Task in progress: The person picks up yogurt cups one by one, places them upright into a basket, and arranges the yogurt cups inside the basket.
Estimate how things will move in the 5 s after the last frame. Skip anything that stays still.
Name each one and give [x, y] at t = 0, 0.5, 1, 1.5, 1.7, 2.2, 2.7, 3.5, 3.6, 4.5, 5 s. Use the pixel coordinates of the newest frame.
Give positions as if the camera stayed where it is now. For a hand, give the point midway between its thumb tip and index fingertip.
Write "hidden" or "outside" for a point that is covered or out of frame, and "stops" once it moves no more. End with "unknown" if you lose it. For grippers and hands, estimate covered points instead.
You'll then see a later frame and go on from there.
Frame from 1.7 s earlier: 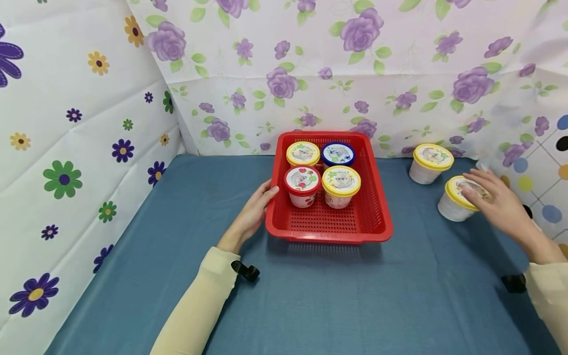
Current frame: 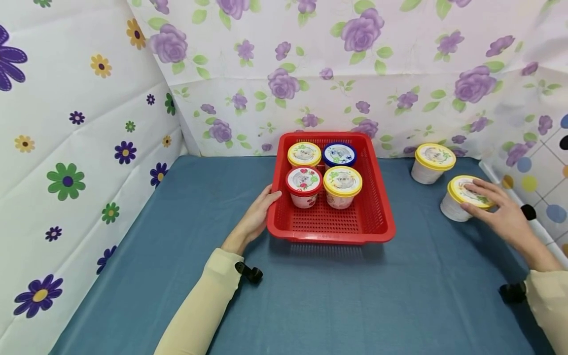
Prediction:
white yogurt cup with yellow lid: [462, 198] [463, 196] [463, 194] [458, 184] [455, 179] [448, 171] [436, 164] [417, 158] [413, 157] [378, 162] [360, 165]

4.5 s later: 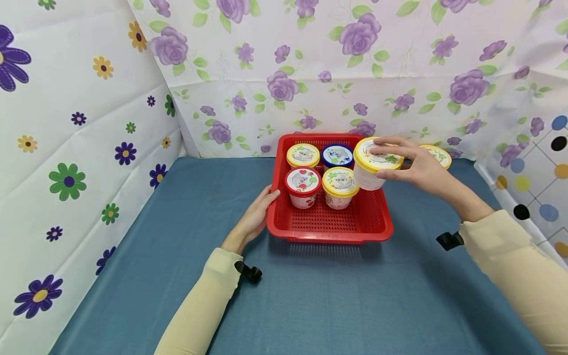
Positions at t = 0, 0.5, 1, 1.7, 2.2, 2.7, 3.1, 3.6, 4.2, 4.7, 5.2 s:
white yogurt cup with yellow lid: [375, 163] [358, 166] [342, 169] [315, 189] [307, 203] [306, 211] [304, 212] stops
right hand: [369, 163] [352, 166] [336, 169] [309, 186] [300, 199] [298, 211] [296, 213] [300, 212] stops

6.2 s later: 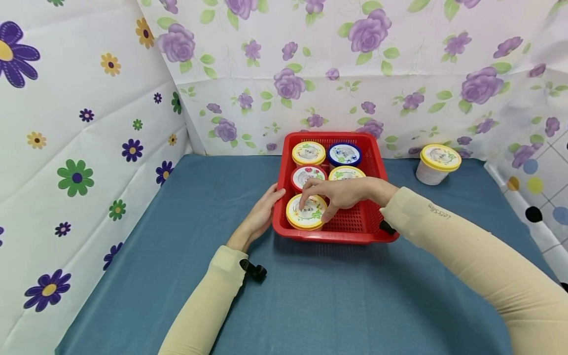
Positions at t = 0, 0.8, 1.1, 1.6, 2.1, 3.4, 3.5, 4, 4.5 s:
right hand: [307, 214] [308, 213] [309, 209] [317, 195] [335, 173] [403, 152] [408, 152] [423, 151] [432, 152]

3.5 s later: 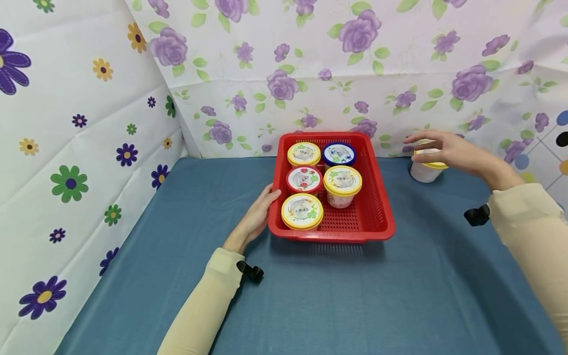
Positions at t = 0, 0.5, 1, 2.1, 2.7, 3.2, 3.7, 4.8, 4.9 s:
right hand: [401, 151] [416, 150] [424, 150] [424, 155] [421, 157] [421, 157] [421, 156] [418, 150] [417, 149]

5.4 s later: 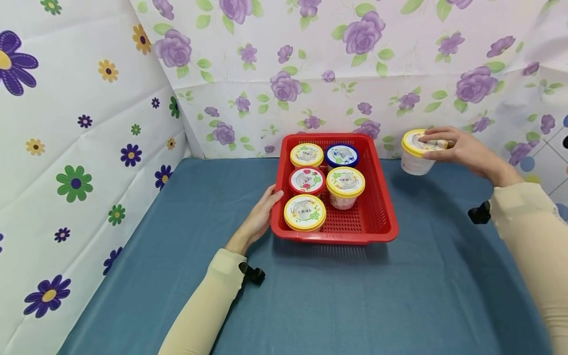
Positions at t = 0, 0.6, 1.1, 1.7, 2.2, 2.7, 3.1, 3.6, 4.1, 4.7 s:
white yogurt cup with yellow lid: [422, 151] [413, 149] [402, 143] [376, 153] [358, 172] [349, 194] [350, 209] [351, 214] stops
right hand: [416, 145] [409, 144] [399, 138] [373, 149] [357, 165] [346, 189] [346, 204] [346, 209] stops

